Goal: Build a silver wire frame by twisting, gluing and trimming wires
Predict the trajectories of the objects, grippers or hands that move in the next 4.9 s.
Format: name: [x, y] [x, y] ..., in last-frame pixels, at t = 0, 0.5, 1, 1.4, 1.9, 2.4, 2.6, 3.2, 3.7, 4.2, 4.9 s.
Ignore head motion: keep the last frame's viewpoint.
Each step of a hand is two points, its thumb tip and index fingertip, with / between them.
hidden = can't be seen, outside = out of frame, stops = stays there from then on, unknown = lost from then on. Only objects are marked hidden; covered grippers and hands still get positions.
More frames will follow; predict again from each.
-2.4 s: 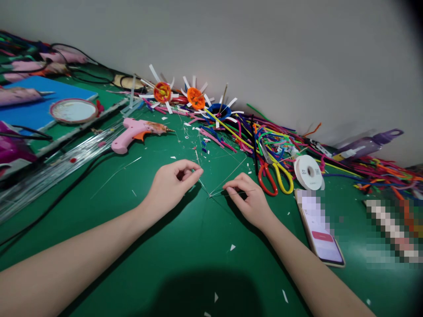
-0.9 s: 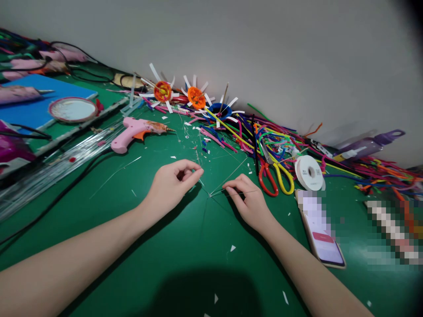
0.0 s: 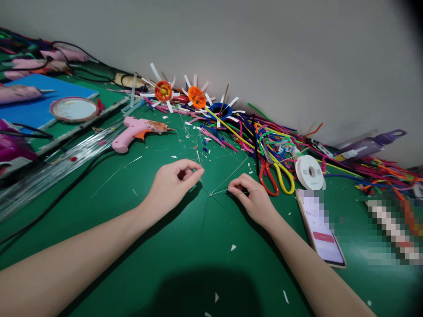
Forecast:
short straight silver wire: [225, 190] [225, 191] [225, 191] [225, 189] [225, 192] [226, 192] [225, 192] [221, 201] [220, 204] [220, 204] [224, 201]
right hand: [231, 189]/[230, 192] [231, 189]/[230, 191] [231, 192]/[230, 190] [236, 186]/[228, 187] [260, 169]/[247, 172] [241, 191]/[235, 190] [242, 189]/[240, 192] [235, 175]/[225, 191] [228, 213]/[224, 211] [245, 202]/[238, 197] [235, 206]/[232, 206]

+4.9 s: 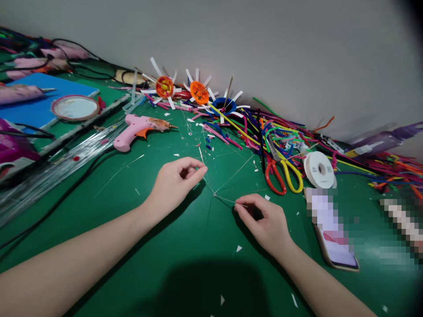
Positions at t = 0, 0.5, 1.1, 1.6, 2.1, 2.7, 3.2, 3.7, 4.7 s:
short straight silver wire: [229, 201] [221, 210] [223, 219] [236, 210] [231, 196] stops
right hand: [240, 207]/[237, 206] [233, 224]/[231, 226] [232, 233]/[237, 241] [250, 216]/[251, 223] [244, 202]/[241, 201] stops

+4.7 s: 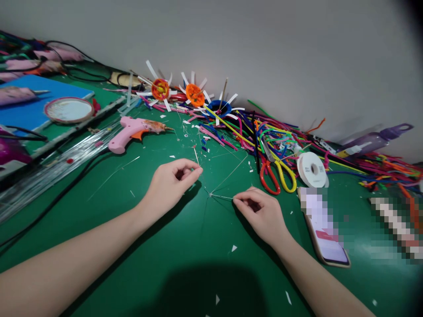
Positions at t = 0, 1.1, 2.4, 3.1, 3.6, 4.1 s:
short straight silver wire: [225, 198] [224, 197] [233, 189] [237, 189] [233, 192] [236, 192]
right hand: [238, 201]/[234, 203] [237, 199]/[232, 201] [243, 196]/[240, 195] [248, 198]/[245, 197] [249, 200]/[242, 195] [254, 197]/[248, 195]

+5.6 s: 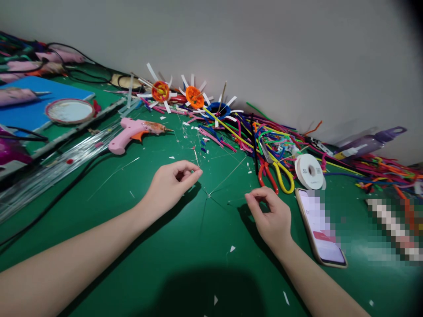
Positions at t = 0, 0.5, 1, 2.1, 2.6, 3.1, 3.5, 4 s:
short straight silver wire: [237, 197] [235, 197] [223, 192] [218, 189] stops
right hand: [248, 196]/[249, 201] [244, 193]/[249, 200] [229, 186]/[229, 190] [221, 189]/[221, 192] stops

